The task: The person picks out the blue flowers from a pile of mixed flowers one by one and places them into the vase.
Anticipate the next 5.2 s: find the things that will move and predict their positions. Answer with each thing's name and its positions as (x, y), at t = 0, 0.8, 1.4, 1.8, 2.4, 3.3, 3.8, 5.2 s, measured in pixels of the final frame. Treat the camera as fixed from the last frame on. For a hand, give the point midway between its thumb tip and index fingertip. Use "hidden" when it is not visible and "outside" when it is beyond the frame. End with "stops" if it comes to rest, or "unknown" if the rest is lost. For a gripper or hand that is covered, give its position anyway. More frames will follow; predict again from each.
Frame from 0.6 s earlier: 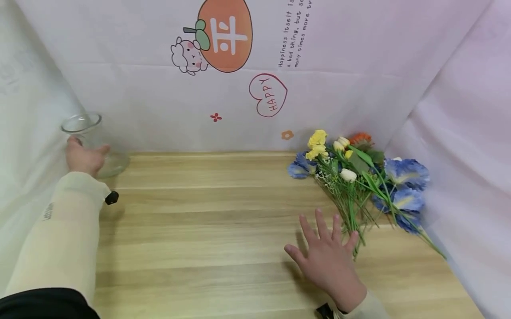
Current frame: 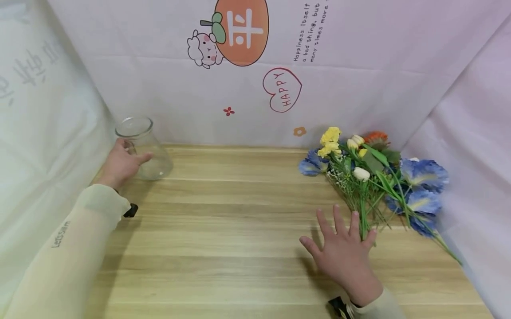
clear glass vase: (146, 150) (204, 181) (221, 195) (229, 198) (230, 192) stops
pale yellow tulip: (390, 169) (390, 169) (390, 169) (390, 169) (390, 169) (390, 169) (390, 169) (378, 187)
left hand: (147, 146) (206, 178) (224, 192) (234, 197) (235, 193) (232, 191) stops
right hand: (314, 223) (314, 223) (304, 224) (303, 224) (318, 216) (371, 199) (403, 196) (380, 194)

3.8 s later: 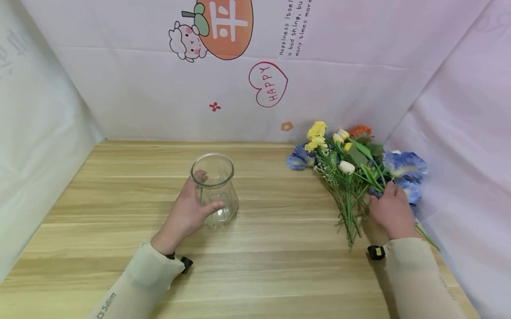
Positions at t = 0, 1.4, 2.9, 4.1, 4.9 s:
pale yellow tulip: (375, 165) (362, 180) (263, 200) (241, 207) (241, 207)
right hand: (386, 188) (365, 187) (274, 216) (257, 225) (331, 186)

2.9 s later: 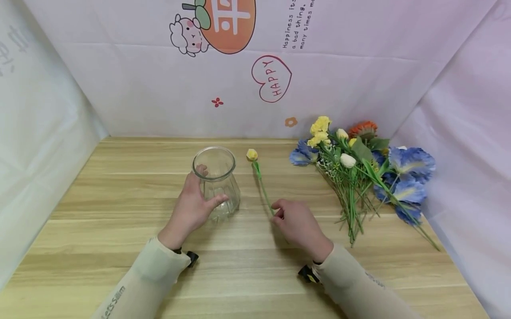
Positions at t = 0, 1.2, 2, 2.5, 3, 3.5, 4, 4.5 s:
pale yellow tulip: (266, 198) (243, 205) stops
yellow carnation: (331, 160) (331, 160) (331, 160) (331, 160) (331, 160) (334, 161) (340, 159) (356, 149)
right hand: (277, 214) (260, 222) (336, 184) (360, 192) (361, 195) (361, 193) (367, 194) (368, 183)

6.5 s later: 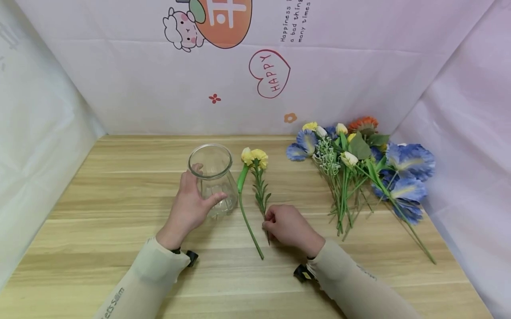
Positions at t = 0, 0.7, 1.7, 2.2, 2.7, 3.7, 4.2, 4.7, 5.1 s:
cream white tulip: (389, 196) (389, 196) (389, 196) (386, 194) (385, 197) (389, 195) (352, 192) (288, 194) (259, 200)
right hand: (270, 224) (273, 222) (368, 190) (401, 217) (407, 224) (394, 207) (356, 190) (293, 198) (265, 206)

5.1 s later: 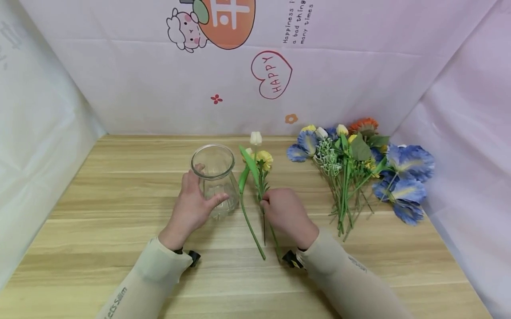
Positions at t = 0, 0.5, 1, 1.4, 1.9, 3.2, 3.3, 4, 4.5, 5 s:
cream white tulip: (262, 200) (252, 205) stops
yellow carnation: (327, 158) (327, 158) (327, 158) (327, 158) (327, 158) (333, 158) (334, 158) (331, 158) (323, 146) (263, 177)
right hand: (267, 206) (257, 211) (258, 210) (279, 208) (346, 179) (360, 187) (358, 188) (346, 187) (321, 198) (282, 217)

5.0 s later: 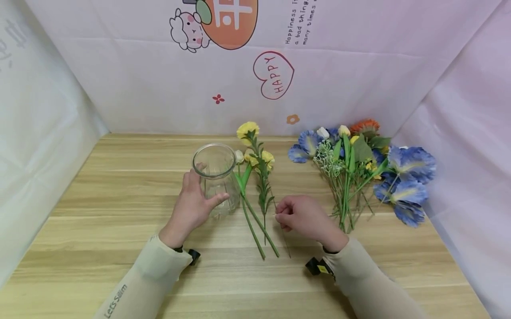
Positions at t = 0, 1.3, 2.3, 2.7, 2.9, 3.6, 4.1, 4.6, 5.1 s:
yellow carnation: (264, 177) (244, 189) stops
white baby's breath sprig: (331, 169) (331, 169) (331, 169) (342, 164) (350, 160) (353, 148) (335, 156) (266, 172) (250, 182)
right hand: (282, 218) (303, 197) (344, 206) (352, 198) (360, 193) (374, 175) (342, 174) (283, 199) (260, 207)

